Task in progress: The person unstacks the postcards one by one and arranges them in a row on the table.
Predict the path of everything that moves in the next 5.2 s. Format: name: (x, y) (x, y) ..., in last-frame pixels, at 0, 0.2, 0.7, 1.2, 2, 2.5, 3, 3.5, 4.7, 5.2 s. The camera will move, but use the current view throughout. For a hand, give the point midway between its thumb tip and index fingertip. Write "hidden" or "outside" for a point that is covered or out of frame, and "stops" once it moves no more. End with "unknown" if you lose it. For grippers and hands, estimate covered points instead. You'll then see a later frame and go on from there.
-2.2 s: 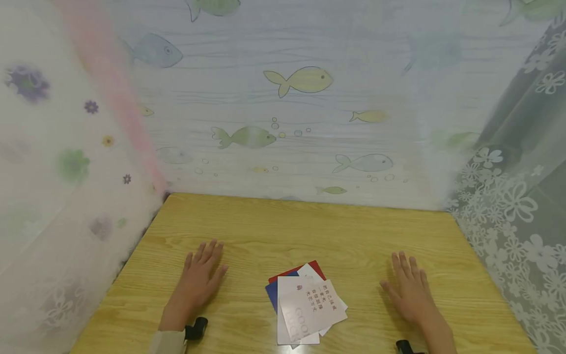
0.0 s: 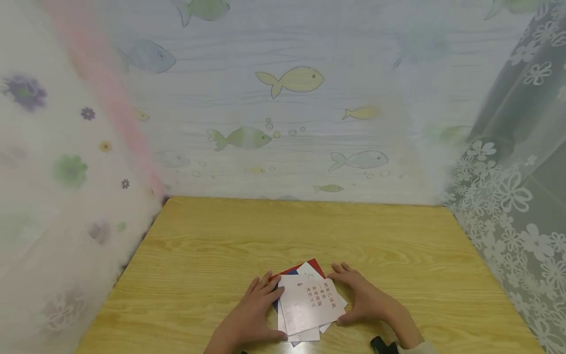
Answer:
pink GOOD LUCK postcard: (312, 306) (312, 306) (310, 303) (309, 301) (301, 292) (296, 278) (292, 261) (285, 239) (281, 231) (280, 231)
left hand: (285, 311) (286, 310) (284, 309) (281, 308) (273, 294) (269, 278) (266, 263) (262, 241) (258, 230) (257, 229)
right hand: (328, 300) (329, 299) (327, 298) (328, 298) (325, 290) (320, 278) (314, 261) (305, 240) (300, 231) (301, 230)

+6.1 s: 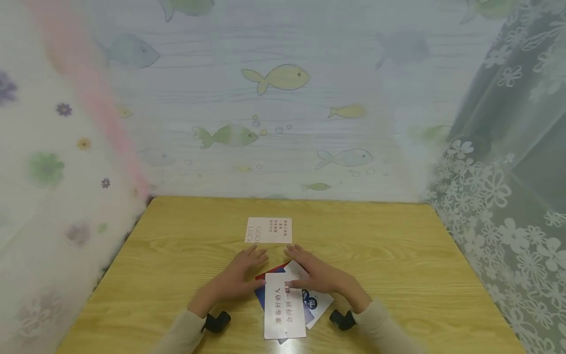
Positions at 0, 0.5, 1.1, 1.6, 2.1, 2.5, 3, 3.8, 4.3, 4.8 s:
pale pink postcard with two lines of red text: (284, 305) (282, 305) (276, 301) (274, 302) (274, 305) (274, 306) (274, 300) (281, 297) (292, 275) (309, 250)
left hand: (265, 269) (278, 308) (270, 311) (252, 303) (251, 308) (252, 310) (250, 300) (253, 298) (264, 276) (284, 248)
right hand: (284, 266) (289, 301) (297, 323) (305, 307) (298, 301) (297, 305) (298, 297) (305, 295) (318, 276) (330, 251)

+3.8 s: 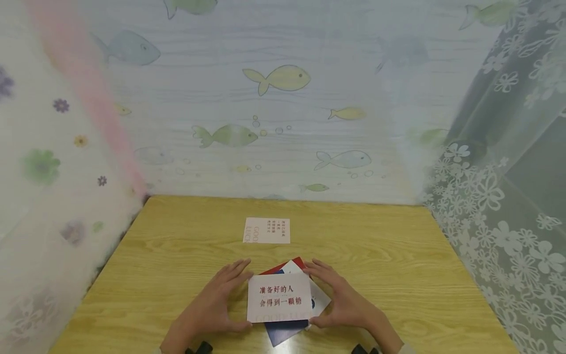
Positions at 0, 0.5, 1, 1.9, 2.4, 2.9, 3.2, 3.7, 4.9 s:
pale pink postcard with two lines of red text: (279, 298) (291, 276) (307, 251) (314, 233) stops
left hand: (251, 299) (262, 277) (282, 249) (291, 230) (290, 231) (291, 231) (290, 232) (290, 232) (290, 227)
right hand: (304, 296) (316, 277) (328, 252) (331, 233) (331, 233) unknown

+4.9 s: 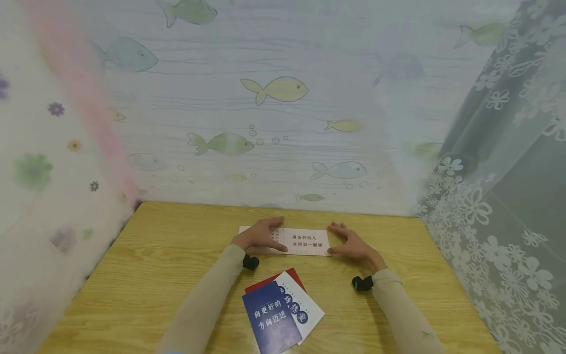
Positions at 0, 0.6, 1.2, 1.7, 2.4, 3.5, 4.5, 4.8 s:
blue postcard with white text: (272, 317) (272, 317) (276, 319) (282, 324) stops
left hand: (284, 233) (273, 275) (266, 315) (268, 342) (257, 323) stops
right hand: (326, 239) (307, 281) (285, 348) (293, 331) (307, 323) (308, 322) (308, 326) (307, 321)

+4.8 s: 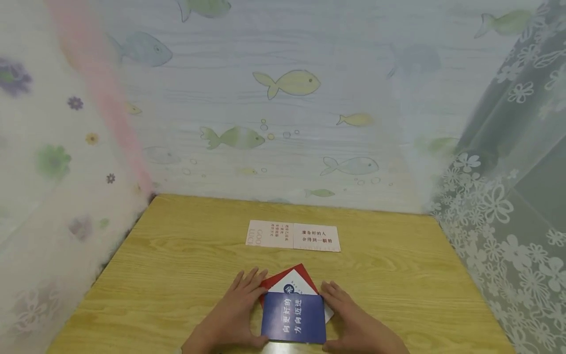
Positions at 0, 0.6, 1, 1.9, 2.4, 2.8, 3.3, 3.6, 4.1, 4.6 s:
blue postcard with white text: (294, 318) (296, 306) (298, 305) (331, 284) (349, 264) (359, 252) (362, 242) (361, 239) stops
left hand: (268, 315) (267, 305) (270, 306) (302, 283) (324, 260) (335, 249) (339, 240) stops
right hand: (316, 315) (319, 308) (323, 306) (354, 284) (369, 269) (377, 256) (380, 246) (378, 242) stops

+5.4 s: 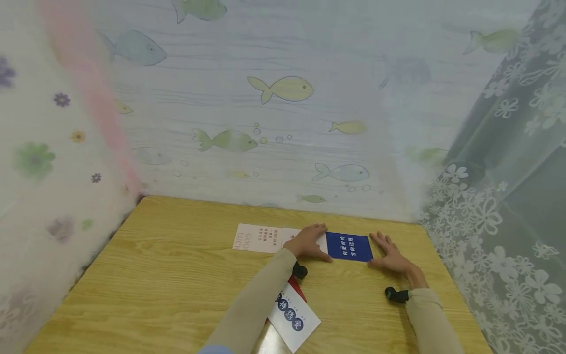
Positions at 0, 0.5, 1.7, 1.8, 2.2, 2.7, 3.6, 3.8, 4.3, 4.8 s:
white postcard with blue circles: (286, 313) (286, 313) (286, 321) (284, 323) (283, 326) (283, 326) (282, 326) (282, 326) (279, 328) (274, 331)
left hand: (328, 242) (322, 251) (271, 312) (268, 315) (265, 315) (267, 314) (262, 315) (261, 317) (258, 321) (255, 321)
right hand: (367, 248) (368, 244) (300, 329) stops

